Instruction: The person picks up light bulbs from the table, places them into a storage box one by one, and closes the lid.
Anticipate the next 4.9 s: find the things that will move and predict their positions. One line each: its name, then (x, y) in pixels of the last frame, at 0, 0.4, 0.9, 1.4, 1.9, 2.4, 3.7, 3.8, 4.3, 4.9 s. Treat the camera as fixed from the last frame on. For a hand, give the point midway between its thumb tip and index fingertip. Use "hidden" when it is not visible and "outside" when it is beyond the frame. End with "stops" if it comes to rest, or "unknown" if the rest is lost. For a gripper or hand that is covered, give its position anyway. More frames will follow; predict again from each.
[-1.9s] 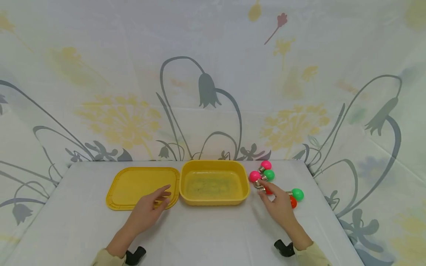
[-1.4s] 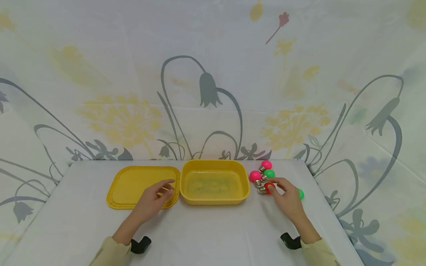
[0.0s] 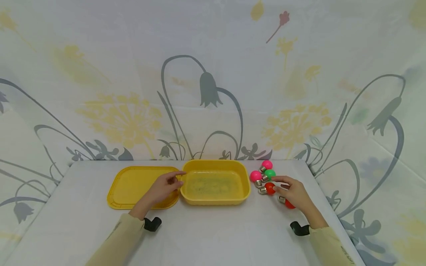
red light bulb: (268, 188) (268, 188) (268, 188) (269, 188) (269, 189) (269, 189) (269, 186) (269, 185) (268, 182) (262, 182)
right hand: (274, 183) (273, 184) (271, 185) (270, 186) (270, 187) (270, 188) (270, 184) (270, 184) (269, 181) (264, 181)

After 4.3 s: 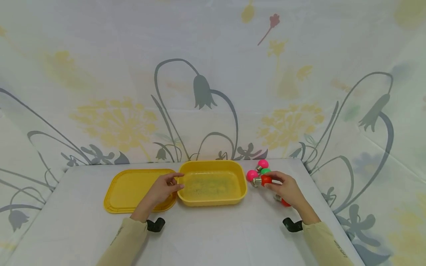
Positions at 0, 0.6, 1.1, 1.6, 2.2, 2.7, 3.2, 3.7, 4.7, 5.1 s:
red light bulb: (264, 181) (258, 181) (250, 179) (244, 178) (236, 173) (230, 170) (226, 169) (218, 166) (203, 169) (201, 170)
right hand: (266, 180) (260, 180) (252, 179) (246, 177) (237, 172) (232, 169) (227, 167) (220, 165) (206, 167) (204, 168)

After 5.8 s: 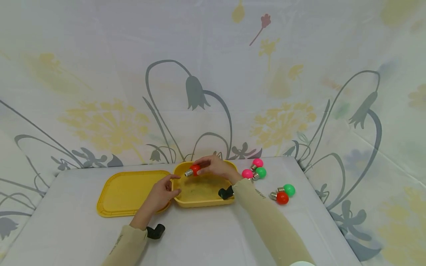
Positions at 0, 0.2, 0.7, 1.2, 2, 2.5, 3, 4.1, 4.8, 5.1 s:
right hand: (197, 168) (197, 169) (194, 171) (194, 173) (194, 174) (194, 173) (195, 171) (197, 168) (204, 168) (209, 168)

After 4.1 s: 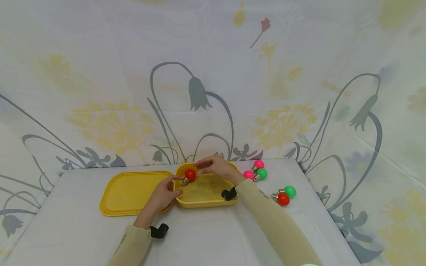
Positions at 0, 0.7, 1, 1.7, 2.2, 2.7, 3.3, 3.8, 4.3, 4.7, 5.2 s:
right hand: (199, 169) (206, 169) (211, 169) (230, 167) (246, 169) (259, 171) (275, 180) (281, 189) (283, 193) (283, 195) (279, 200)

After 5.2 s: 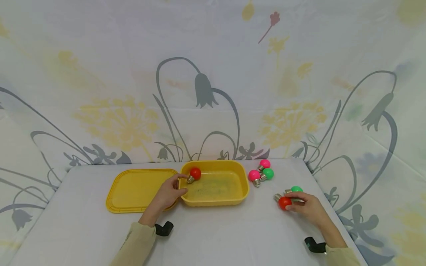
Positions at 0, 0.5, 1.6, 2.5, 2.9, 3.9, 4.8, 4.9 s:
red light bulb: (284, 202) (282, 203) (282, 203) (282, 200) (281, 199) (275, 194) (270, 193) (269, 192)
right hand: (286, 201) (283, 202) (283, 202) (283, 199) (282, 197) (277, 193) (271, 191) (271, 191)

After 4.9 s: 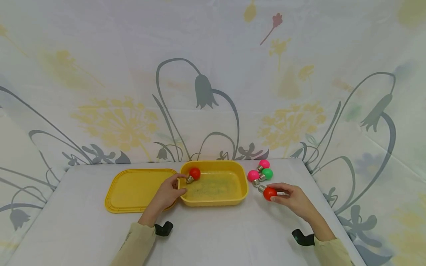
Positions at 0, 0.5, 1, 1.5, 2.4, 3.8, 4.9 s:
red light bulb: (268, 192) (265, 189) (258, 186) (252, 183) (242, 179) (228, 171) (222, 169)
right hand: (270, 191) (266, 188) (260, 184) (253, 181) (244, 178) (231, 170) (225, 167)

